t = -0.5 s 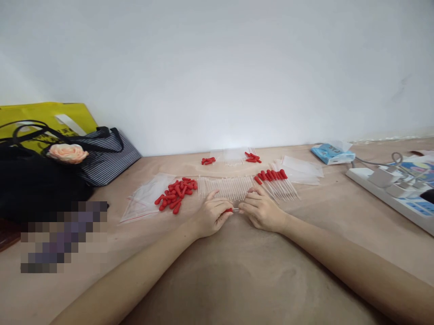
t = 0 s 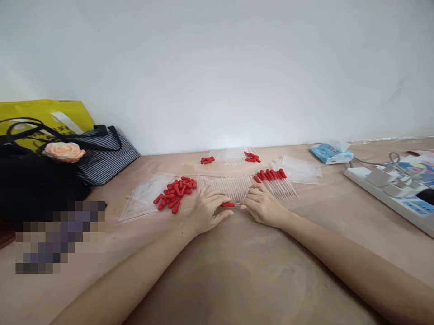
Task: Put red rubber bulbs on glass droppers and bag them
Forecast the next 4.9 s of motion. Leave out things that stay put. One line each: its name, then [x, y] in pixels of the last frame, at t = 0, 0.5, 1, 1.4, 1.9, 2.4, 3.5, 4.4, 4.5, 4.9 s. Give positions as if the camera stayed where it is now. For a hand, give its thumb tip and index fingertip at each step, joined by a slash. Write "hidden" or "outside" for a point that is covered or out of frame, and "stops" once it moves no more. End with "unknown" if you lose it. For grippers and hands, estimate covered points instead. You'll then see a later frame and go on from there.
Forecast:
red rubber bulb: [227, 205] [228, 207] [226, 203] [228, 206] [262, 167] [267, 172] hidden hidden hidden hidden
glass dropper tube: [240, 205] [239, 207] [238, 204] [238, 207] [272, 178] [274, 183] hidden hidden hidden hidden
red rubber bulb: hidden hidden hidden hidden hidden hidden [184, 184] [220, 197] [221, 196] [224, 194]
glass dropper tube: hidden hidden hidden hidden hidden hidden [256, 186] [237, 193] stops
left hand: [232, 212]/[232, 205] [231, 207]/[233, 209] [232, 206]/[231, 206] [233, 207]/[234, 208] [223, 199]/[220, 182] [220, 198]/[218, 189] [190, 184]/[191, 184] [226, 199]/[222, 196] [225, 197]/[224, 192] [224, 195]/[228, 195]
right hand: [241, 208]/[241, 207] [239, 208]/[238, 209] [239, 206]/[238, 207] [239, 208]/[237, 210] [265, 176]/[266, 181] [266, 180]/[270, 182] [259, 183]/[262, 186] [248, 197]/[243, 195] [247, 197]/[242, 195] [245, 199]/[237, 195]

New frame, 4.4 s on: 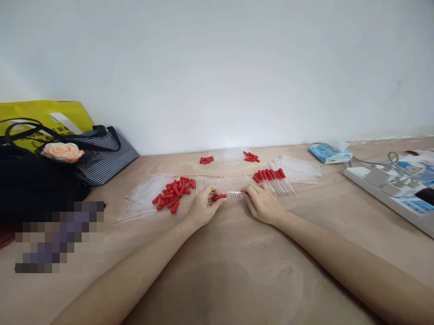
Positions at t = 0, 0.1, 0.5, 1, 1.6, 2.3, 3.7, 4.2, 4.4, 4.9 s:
red rubber bulb: [219, 197] [220, 196] [223, 194] [222, 198] [225, 204] [223, 202] [265, 173] [255, 176] hidden hidden
glass dropper tube: [236, 193] [236, 193] [235, 193] [234, 200] [235, 202] [236, 202] [272, 184] [262, 189] hidden hidden
left hand: [224, 199]/[220, 196] [223, 197]/[223, 192] [223, 195]/[227, 195] [225, 198]/[226, 199] [229, 205]/[230, 207] [229, 205]/[229, 200] [220, 199]/[219, 200] [204, 187]/[204, 188] [185, 182]/[183, 184] [177, 213]/[166, 209]
right hand: [247, 197]/[241, 194] [245, 197]/[241, 195] [244, 199]/[236, 195] [243, 204]/[234, 201] [244, 203]/[238, 205] [239, 203]/[236, 202] [269, 180]/[268, 183] [260, 180]/[264, 180] [251, 184]/[257, 186] [255, 186]/[258, 190]

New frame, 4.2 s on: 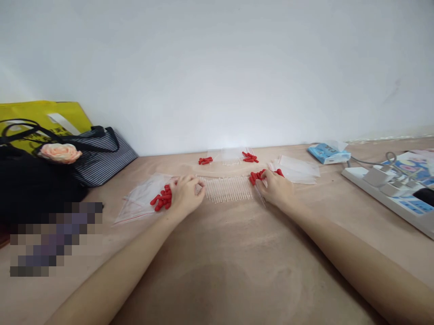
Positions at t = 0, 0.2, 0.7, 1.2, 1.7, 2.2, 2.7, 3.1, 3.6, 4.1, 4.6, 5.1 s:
red rubber bulb: hidden hidden hidden [209, 191] [221, 199] [223, 198] [219, 197] [223, 200] [225, 207] stops
glass dropper tube: hidden hidden hidden [244, 181] [235, 195] [235, 196] [234, 195] [234, 201] [234, 206] stops
left hand: [203, 188]/[202, 189] [184, 183]/[181, 185] [176, 214]/[165, 210] [210, 198]/[202, 198] [221, 201]/[219, 202] [221, 200]/[227, 194] [222, 199]/[226, 195] [225, 201]/[226, 199] [226, 207]/[228, 207] [227, 211]/[229, 212] [228, 208]/[230, 205] [228, 210]/[230, 210]
right hand: [259, 181]/[263, 180] [250, 184]/[256, 187] [254, 186]/[257, 190] [252, 186]/[247, 184] [250, 199]/[240, 195] [247, 200]/[239, 197] [245, 200]/[239, 197] [241, 204]/[238, 205] [242, 207]/[240, 209] [241, 209]/[237, 213] stops

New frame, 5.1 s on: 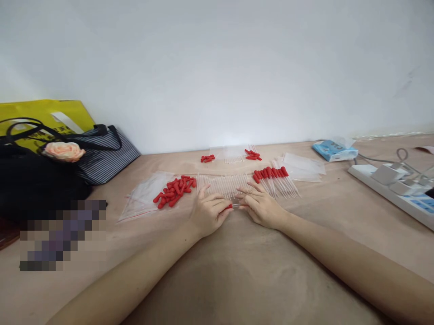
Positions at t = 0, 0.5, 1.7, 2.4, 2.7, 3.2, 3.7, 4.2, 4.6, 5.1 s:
red rubber bulb: [229, 207] [231, 207] [262, 168] hidden hidden hidden hidden hidden hidden hidden
glass dropper tube: [238, 207] [238, 209] [269, 181] hidden hidden hidden hidden hidden hidden hidden
red rubber bulb: hidden hidden hidden hidden hidden hidden [222, 190] [226, 200] stops
glass dropper tube: hidden hidden hidden hidden hidden hidden [256, 178] [242, 195] [241, 199] [238, 202]
left hand: [231, 208]/[233, 209] [233, 208]/[235, 209] [222, 202]/[225, 198] [192, 184]/[183, 183] [189, 186]/[181, 191] [185, 182]/[179, 189] [221, 192]/[221, 190] [229, 201]/[230, 200] stops
right hand: [241, 207]/[240, 209] [240, 208]/[238, 208] [265, 179]/[266, 178] [255, 180]/[259, 184] [252, 181]/[254, 181] [248, 182]/[250, 181] [253, 175]/[257, 183] [258, 198]/[247, 194] [251, 202]/[246, 202] [246, 207]/[241, 207]

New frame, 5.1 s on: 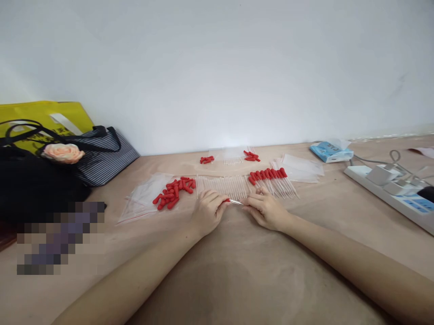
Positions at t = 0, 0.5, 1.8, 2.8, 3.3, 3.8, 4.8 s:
red rubber bulb: [226, 200] [230, 207] [231, 207] [237, 184] [273, 174] hidden hidden
glass dropper tube: [237, 203] [241, 206] [241, 207] [250, 190] [279, 185] hidden hidden
left hand: [229, 204]/[230, 203] [232, 209]/[233, 211] [233, 209]/[234, 207] [228, 202]/[227, 189] [221, 199]/[221, 190] [218, 194]/[216, 191] [191, 191]/[192, 193]
right hand: [245, 208]/[241, 208] [248, 205]/[242, 207] [243, 207]/[238, 206] [252, 192]/[248, 190] [269, 182]/[270, 177] [256, 183]/[258, 184] [254, 180]/[255, 181]

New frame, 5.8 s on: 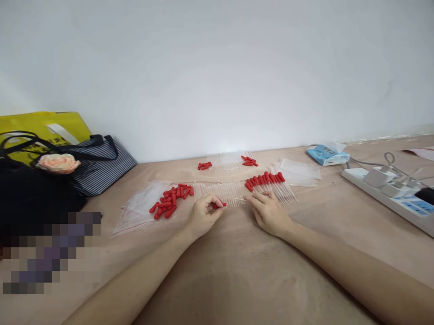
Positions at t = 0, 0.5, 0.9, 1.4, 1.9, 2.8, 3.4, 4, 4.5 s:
red rubber bulb: [218, 205] [225, 204] [227, 206] [227, 208] [229, 212] [229, 213] [231, 215] [229, 214] [268, 176]
glass dropper tube: [239, 200] [237, 205] [236, 207] [235, 211] [237, 212] [238, 213] [240, 215] [239, 212] [274, 188]
left hand: [224, 208]/[221, 209] [226, 205]/[230, 202] [227, 206]/[231, 204] [227, 209]/[231, 209] [231, 212]/[234, 214] [231, 216]/[234, 212] [234, 217]/[235, 218] [231, 216]/[231, 215] [224, 209]/[224, 199]
right hand: [254, 206]/[243, 200] [247, 207]/[242, 206] [244, 211]/[240, 211] [242, 217]/[238, 217] [243, 211]/[236, 212] [243, 213]/[239, 211] [243, 215]/[240, 218] [244, 213]/[240, 212] [265, 185]/[266, 182]

